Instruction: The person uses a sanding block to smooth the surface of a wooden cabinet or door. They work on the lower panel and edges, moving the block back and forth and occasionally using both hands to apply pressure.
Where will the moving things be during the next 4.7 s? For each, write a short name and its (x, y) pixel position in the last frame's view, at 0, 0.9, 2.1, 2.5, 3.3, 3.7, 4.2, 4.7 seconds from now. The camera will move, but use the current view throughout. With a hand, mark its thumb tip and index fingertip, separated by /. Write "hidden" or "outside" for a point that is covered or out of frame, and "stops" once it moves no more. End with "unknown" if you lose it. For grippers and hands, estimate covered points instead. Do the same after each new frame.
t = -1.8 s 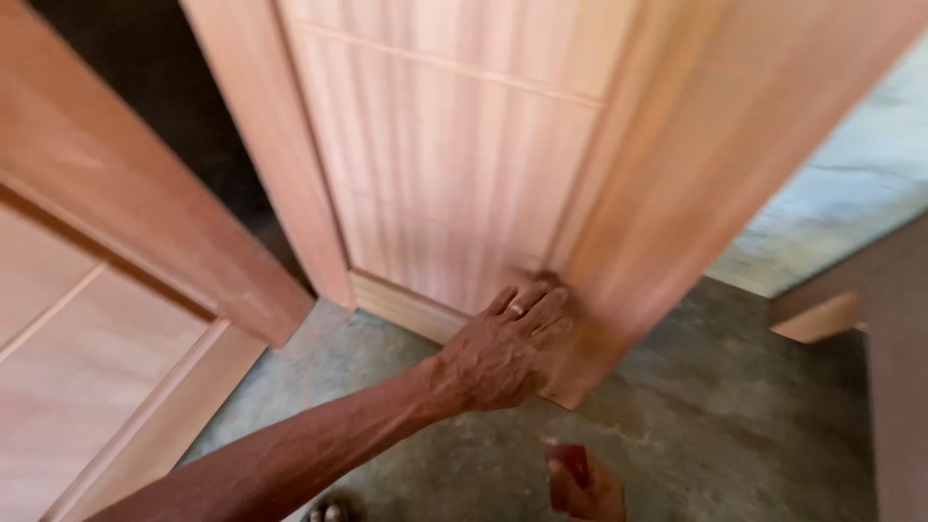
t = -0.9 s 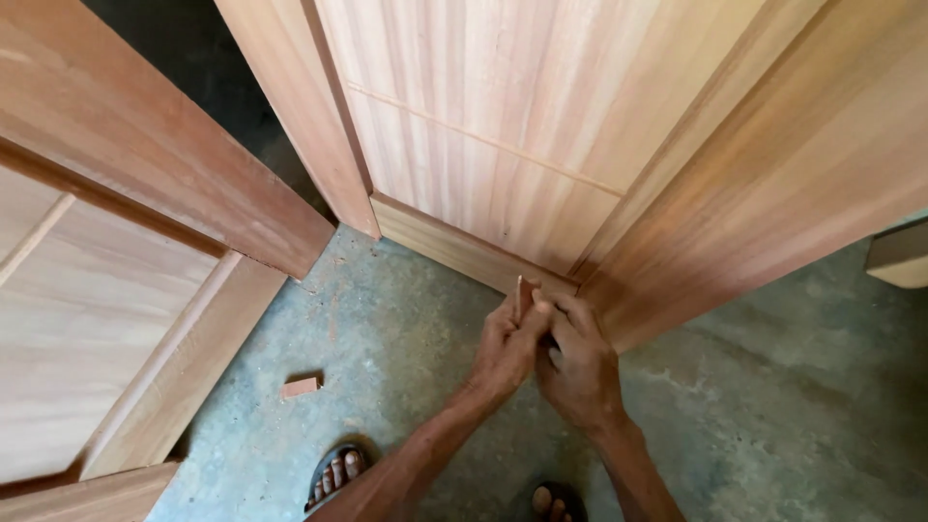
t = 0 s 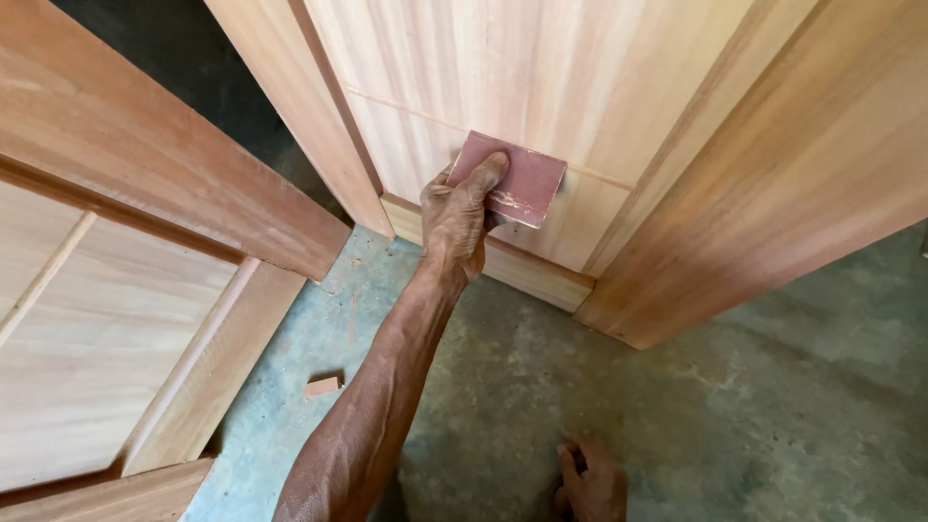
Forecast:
reddish sandpaper sanding block: (509, 178) (355, 128) (574, 212) (608, 217) (567, 206) (464, 170) (363, 132) (407, 150)
left hand: (500, 164)/(498, 160) (343, 107)/(348, 117) (575, 196)/(575, 206) (604, 195)/(611, 219) (567, 187)/(566, 192) (465, 150)/(459, 150) (355, 105)/(358, 111) (411, 123)/(404, 127)

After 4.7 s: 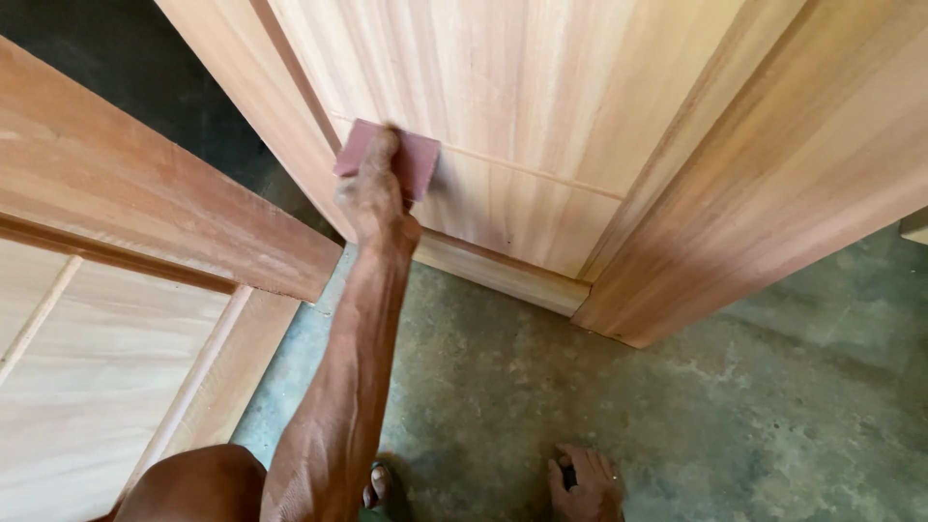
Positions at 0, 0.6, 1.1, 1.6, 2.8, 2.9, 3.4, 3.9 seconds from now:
reddish sandpaper sanding block: (389, 160) (586, 217) (482, 182) (354, 145) (576, 214) (555, 206) (385, 148) (360, 139)
left hand: (391, 134)/(385, 138) (582, 195)/(589, 210) (487, 165)/(481, 170) (350, 120)/(349, 124) (574, 192)/(578, 212) (558, 187)/(556, 198) (385, 129)/(375, 133) (356, 119)/(360, 127)

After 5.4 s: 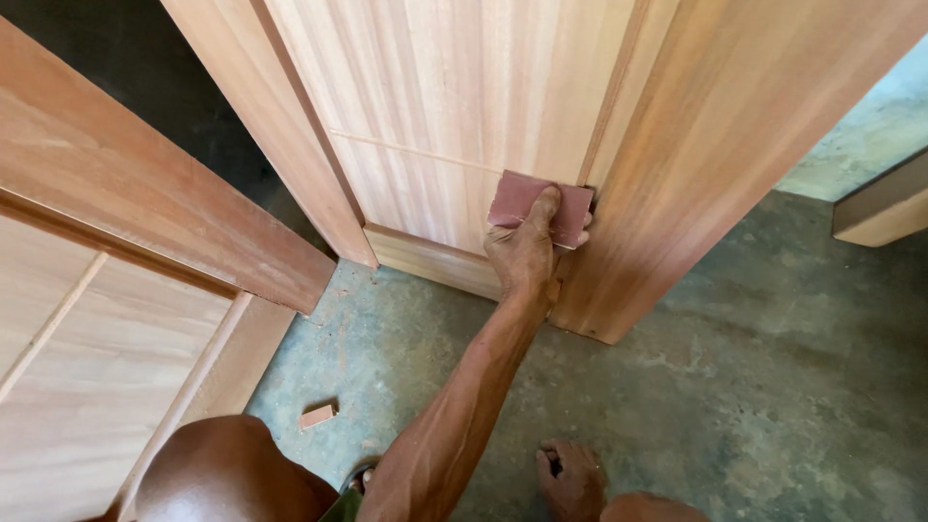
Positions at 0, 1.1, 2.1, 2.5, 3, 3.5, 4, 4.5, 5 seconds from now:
reddish sandpaper sanding block: (541, 209) (493, 199) (359, 168) (360, 173) (539, 207) (524, 203) (414, 169) (421, 165) (438, 187)
left hand: (548, 193)/(553, 197) (503, 181)/(507, 185) (366, 149)/(371, 151) (368, 154)/(374, 158) (544, 193)/(560, 198) (531, 188)/(547, 206) (420, 163)/(437, 164) (412, 160)/(431, 163) (447, 172)/(468, 181)
right hand: (542, 454)/(546, 447) (548, 457)/(554, 451) (556, 447)/(561, 445) (555, 444)/(561, 438) (555, 450)/(560, 445) (575, 457)/(582, 462) (605, 466)/(616, 467) (613, 469)/(617, 469) (590, 460)/(599, 463)

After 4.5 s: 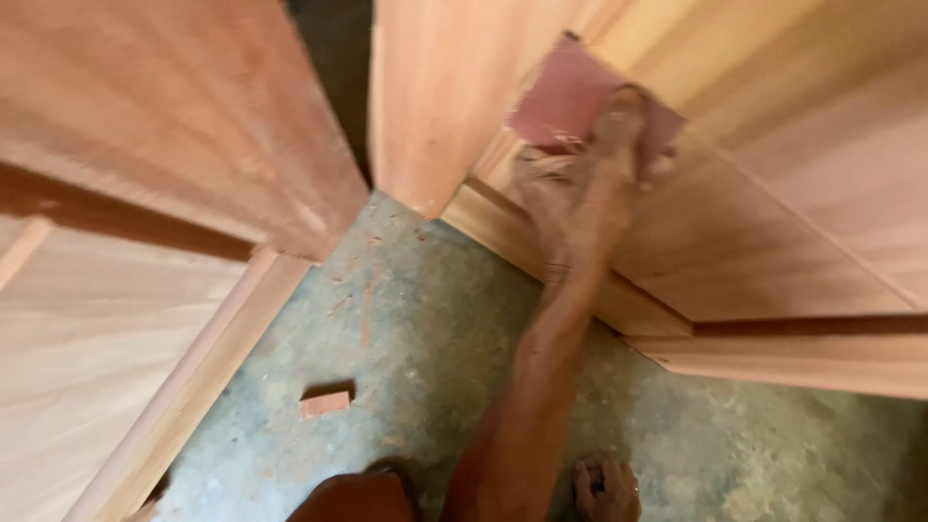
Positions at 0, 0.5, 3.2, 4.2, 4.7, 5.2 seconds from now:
reddish sandpaper sanding block: (594, 110) (614, 160) (525, 117) (556, 146) (498, 109) (504, 98)
left hand: (596, 100)/(604, 112) (647, 143)/(657, 165) (521, 46)/(497, 51) (573, 90)/(520, 86) (513, 46)/(466, 46) (501, 36)/(473, 44)
right hand: (581, 471)/(584, 470) (566, 464)/(574, 467) (559, 470)/(556, 475) (554, 469)/(555, 474) (566, 474)/(564, 484) (563, 465)/(560, 472)

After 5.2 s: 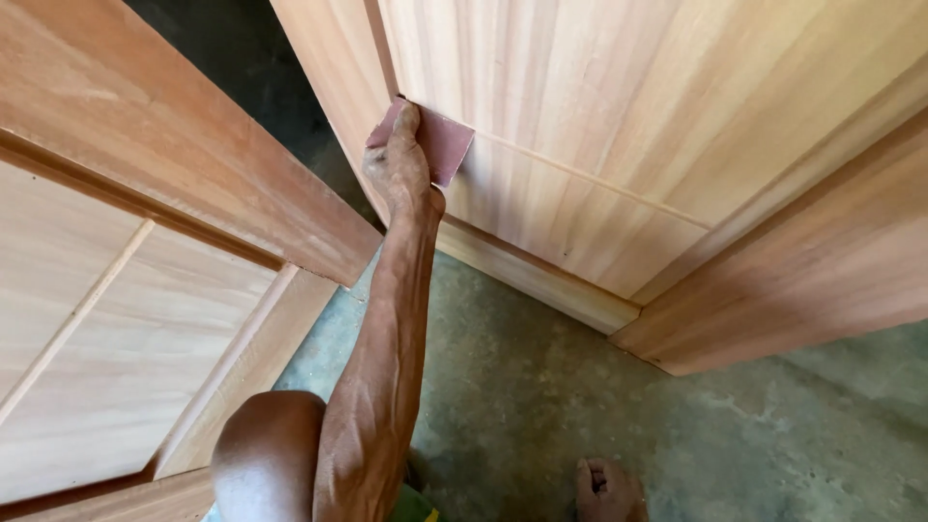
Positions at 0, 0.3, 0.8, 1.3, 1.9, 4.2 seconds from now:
reddish sandpaper sanding block: (425, 141) (474, 163) (548, 193) (436, 148) (627, 234) (574, 230)
left hand: (406, 109)/(406, 116) (461, 131)/(452, 133) (535, 163)/(539, 157) (421, 118)/(423, 126) (616, 200)/(613, 199) (578, 219)/(575, 216)
right hand: (585, 462)/(585, 471) (578, 463)/(587, 471) (579, 466)/(590, 475) (577, 459)/(583, 465) (573, 455)/(579, 459) (446, 492)/(455, 461)

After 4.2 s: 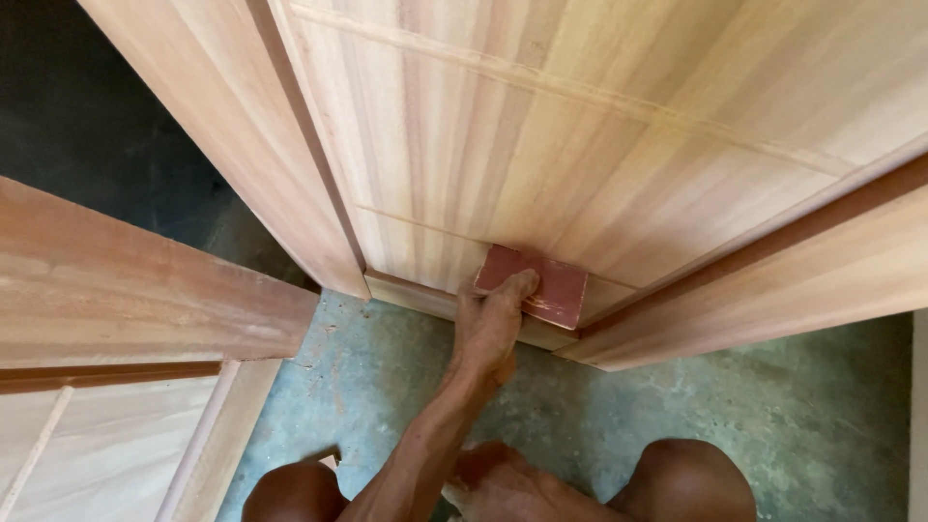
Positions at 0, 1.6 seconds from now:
reddish sandpaper sanding block: (532, 286) (412, 263)
left hand: (535, 276)/(530, 270) (410, 247)/(414, 265)
right hand: outside outside/(441, 492)

